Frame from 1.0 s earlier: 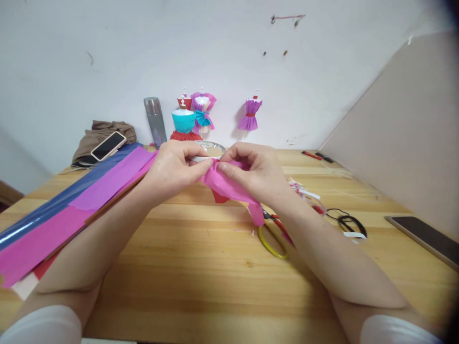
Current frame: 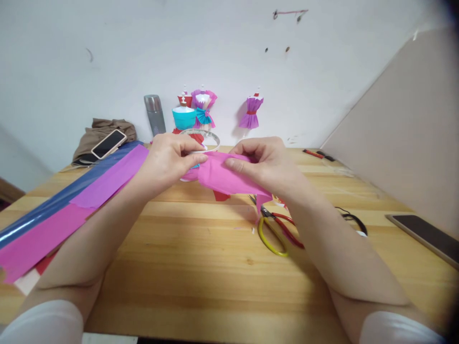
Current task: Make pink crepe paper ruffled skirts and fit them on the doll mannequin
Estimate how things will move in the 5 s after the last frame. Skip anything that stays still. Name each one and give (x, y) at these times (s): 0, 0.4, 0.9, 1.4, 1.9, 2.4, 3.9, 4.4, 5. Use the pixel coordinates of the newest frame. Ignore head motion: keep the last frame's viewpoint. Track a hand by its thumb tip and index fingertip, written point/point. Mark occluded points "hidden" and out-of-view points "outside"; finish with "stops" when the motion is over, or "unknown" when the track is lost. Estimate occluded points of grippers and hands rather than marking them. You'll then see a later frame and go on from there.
pink crepe paper piece: (226, 177) (223, 174) (221, 182) (220, 178) (215, 176) (211, 178) (256, 146) (241, 146) (224, 164)
white tape roll: (204, 142) (201, 138) (195, 135) (193, 117) (190, 123) (191, 127) (218, 146) (214, 140) (211, 126)
right hand: (225, 163)/(229, 170) (221, 166)/(216, 170) (217, 167)/(205, 167) (218, 165)/(206, 158) (217, 172)/(204, 167) (215, 175)/(203, 172) (264, 127)/(280, 134) (253, 129)/(259, 123) (230, 159)/(226, 171)

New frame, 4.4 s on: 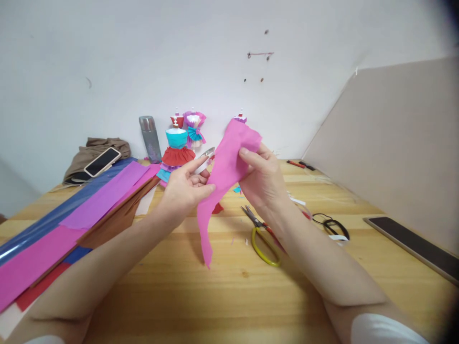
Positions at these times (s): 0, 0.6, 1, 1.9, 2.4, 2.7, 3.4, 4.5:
pink crepe paper piece: (228, 164) (213, 182) (211, 189) (207, 206) (208, 202) (208, 208) stops
white tape roll: (204, 160) (200, 151) (198, 153) (203, 162) (201, 159) (204, 163) (207, 167) (207, 167)
left hand: (222, 186)/(211, 155) (216, 157)/(221, 158) (205, 181)/(208, 148) (207, 186)/(213, 162) (204, 184)/(206, 154) (206, 186)/(203, 149) (213, 184)/(206, 183) (213, 182)/(213, 185)
right hand: (236, 151)/(241, 146) (219, 176)/(216, 187) (230, 165)/(222, 171) (207, 178)/(211, 186) (210, 179)/(217, 186) (206, 184)/(209, 187) (208, 181)/(215, 185) (210, 177)/(213, 180)

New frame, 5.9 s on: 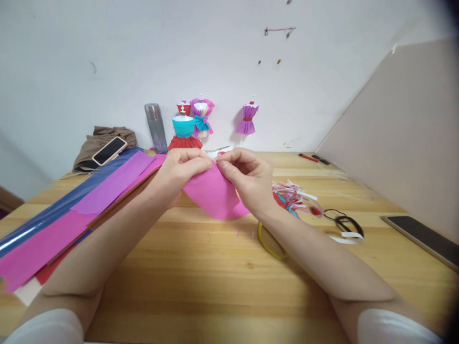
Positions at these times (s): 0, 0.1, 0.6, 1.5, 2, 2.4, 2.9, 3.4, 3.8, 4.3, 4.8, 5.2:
scissors with yellow and red handles: (270, 239) (270, 239) (270, 239) (270, 239) (270, 239) (270, 239) (270, 239) (276, 228) (302, 207) (270, 205) (268, 206) (266, 204)
left hand: (216, 163)/(214, 171) (216, 162)/(212, 174) (220, 172)/(214, 177) (217, 175)/(215, 180) (216, 174)/(215, 181) (220, 170)/(216, 176) (220, 172)/(212, 174) (215, 166)/(207, 169) (216, 162)/(208, 163) (221, 162)/(210, 162) (222, 166)/(215, 167) (221, 163)/(213, 162)
right hand: (218, 162)/(219, 166) (218, 162)/(219, 166) (217, 162)/(219, 167) (227, 172)/(225, 180) (219, 173)/(223, 177) (224, 171)/(215, 171) (246, 171)/(254, 183) (281, 232)/(269, 220) (305, 239)/(280, 191) (253, 230)/(247, 196) (246, 228)/(239, 193) (247, 228)/(238, 190)

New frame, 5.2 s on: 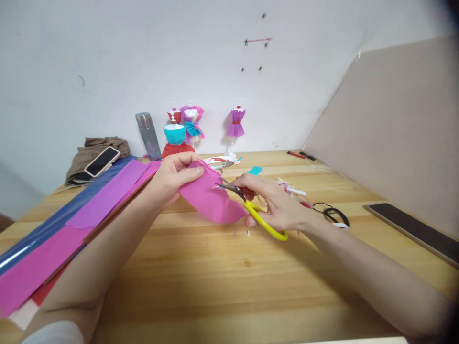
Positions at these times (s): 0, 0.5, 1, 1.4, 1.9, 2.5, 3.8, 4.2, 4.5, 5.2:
scissors with yellow and red handles: (254, 204) (250, 199) (245, 197) (244, 197) (246, 197) (255, 190) (276, 229) stops
thin pink paper strip: hidden hidden hidden hidden (206, 166) (221, 152) (254, 187) (255, 186) hidden hidden
left hand: (211, 170)/(204, 169) (211, 170)/(206, 170) (212, 170)/(207, 169) (211, 170)/(207, 171) (211, 171)/(206, 173) (207, 170)/(203, 172) (205, 168)/(201, 171) (204, 167)/(199, 170) (202, 166)/(197, 169) (193, 151)/(188, 156)
right hand: (239, 228)/(230, 193) (232, 210)/(227, 188) (231, 209)/(223, 183) (230, 208)/(223, 186) (227, 204)/(227, 191) (238, 193)/(239, 181) (259, 197)/(269, 205) (282, 186)/(287, 190) (244, 178)/(238, 180) (212, 180)/(221, 183)

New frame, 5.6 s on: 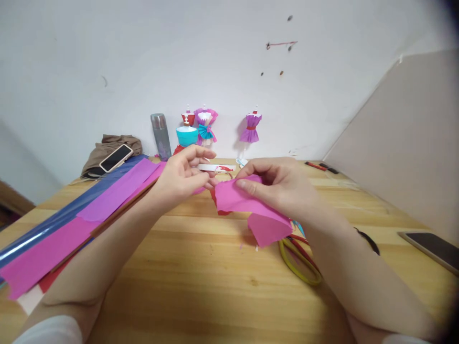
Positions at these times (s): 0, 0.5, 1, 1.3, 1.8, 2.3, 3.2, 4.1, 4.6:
pink crepe paper piece: (247, 204) (248, 205) (239, 190) (237, 192) (236, 193) (231, 199) (230, 201) (236, 203) (228, 198)
left hand: (216, 179)/(215, 159) (217, 175)/(219, 168) (222, 172)/(222, 165) (229, 179)/(224, 169) (227, 177)/(221, 172) (217, 174)/(215, 176) (218, 175)/(218, 179) (225, 183)/(223, 185) (216, 174)/(212, 175)
right hand: (233, 184)/(238, 191) (233, 188)/(236, 194) (225, 174)/(236, 180) (222, 176)/(234, 184) (223, 178)/(235, 184) (226, 180)/(235, 190) (224, 180)/(228, 187) (224, 180)/(242, 189) (227, 179)/(229, 184)

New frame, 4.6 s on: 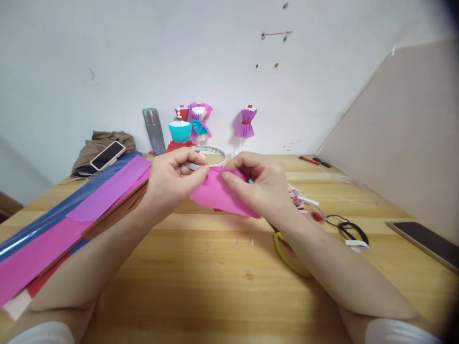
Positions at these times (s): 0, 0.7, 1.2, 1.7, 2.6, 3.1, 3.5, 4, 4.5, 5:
pink crepe paper piece: (221, 194) (224, 197) (225, 198) (232, 187) (237, 180) (238, 178) (227, 192) (227, 196) (226, 200) (234, 216)
white tape roll: (207, 158) (206, 157) (209, 158) (218, 148) (220, 140) (221, 138) (215, 158) (212, 165) (208, 166) (213, 174)
left hand: (209, 169)/(205, 170) (212, 170)/(210, 175) (212, 172)/(212, 177) (216, 175)/(211, 139) (231, 179)/(224, 191) (220, 173)/(222, 177) (201, 162)/(209, 152) (211, 178)/(202, 191) (207, 178)/(197, 191) (212, 191)/(204, 204)
right hand: (220, 175)/(222, 179) (219, 174)/(225, 177) (218, 175)/(221, 161) (225, 163)/(228, 166) (231, 153)/(236, 158) (233, 154)/(236, 157) (218, 170)/(220, 173) (215, 176)/(209, 164) (214, 185)/(205, 160) (223, 200)/(219, 148)

